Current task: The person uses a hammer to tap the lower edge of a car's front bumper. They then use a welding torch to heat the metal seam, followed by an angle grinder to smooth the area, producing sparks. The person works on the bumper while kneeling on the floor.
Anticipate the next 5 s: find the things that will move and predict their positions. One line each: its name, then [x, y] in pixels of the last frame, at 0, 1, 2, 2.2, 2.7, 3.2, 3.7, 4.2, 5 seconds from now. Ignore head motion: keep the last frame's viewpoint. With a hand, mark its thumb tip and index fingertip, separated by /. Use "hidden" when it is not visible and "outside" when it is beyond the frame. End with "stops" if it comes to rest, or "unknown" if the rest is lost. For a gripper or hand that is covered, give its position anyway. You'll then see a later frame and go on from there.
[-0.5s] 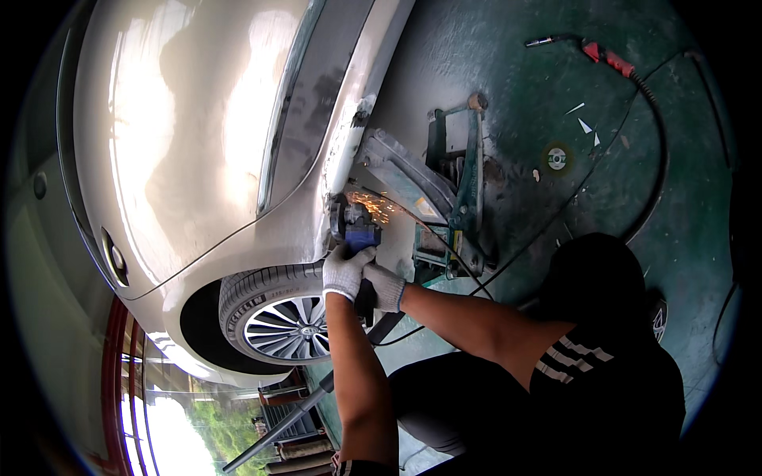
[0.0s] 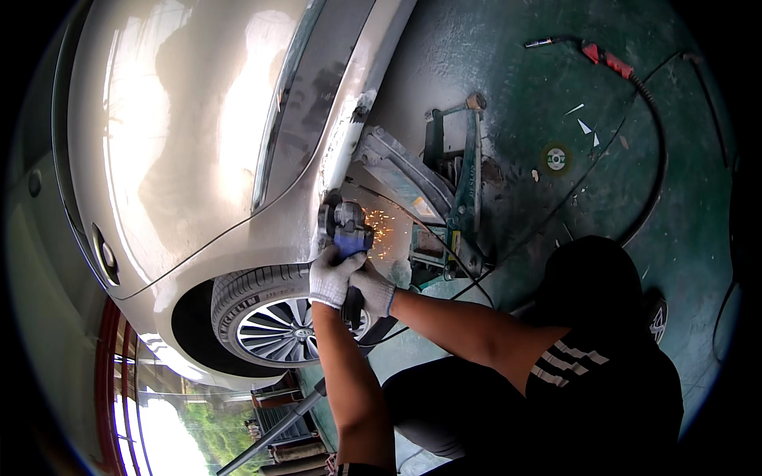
blue and black angle grinder: [351, 240] [358, 236] [428, 190] [452, 162] [386, 226] [385, 223] [381, 222] [362, 267] [366, 268]
left hand: [358, 260]/[352, 255] [366, 255]/[357, 253] [434, 218]/[414, 209] [476, 208]/[440, 176] [407, 237]/[398, 239] [399, 242]/[386, 242] [397, 241]/[384, 244] [382, 275]/[372, 281] [388, 272]/[380, 278]
right hand: [342, 288]/[335, 274] [350, 285]/[339, 271] [415, 221]/[397, 224] [450, 183]/[435, 186] [396, 261]/[394, 248] [400, 273]/[388, 255] [390, 271]/[383, 256] [367, 301]/[367, 294] [376, 304]/[373, 296]

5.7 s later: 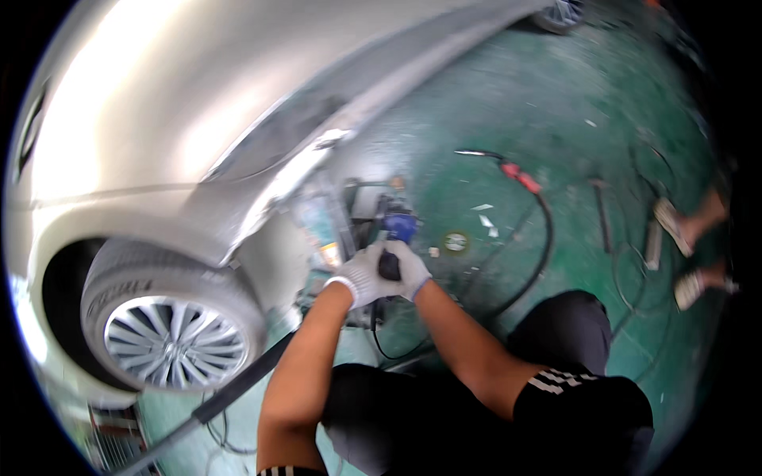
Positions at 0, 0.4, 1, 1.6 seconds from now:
blue and black angle grinder: [398, 227] [451, 225] [458, 222] [459, 243]
left hand: [405, 283]/[391, 235] [443, 283]/[446, 246] [461, 256]/[448, 243] [487, 268]/[471, 263]
right hand: [398, 237]/[387, 241] [445, 227]/[430, 237] [452, 229]/[449, 233] [473, 271]/[484, 266]

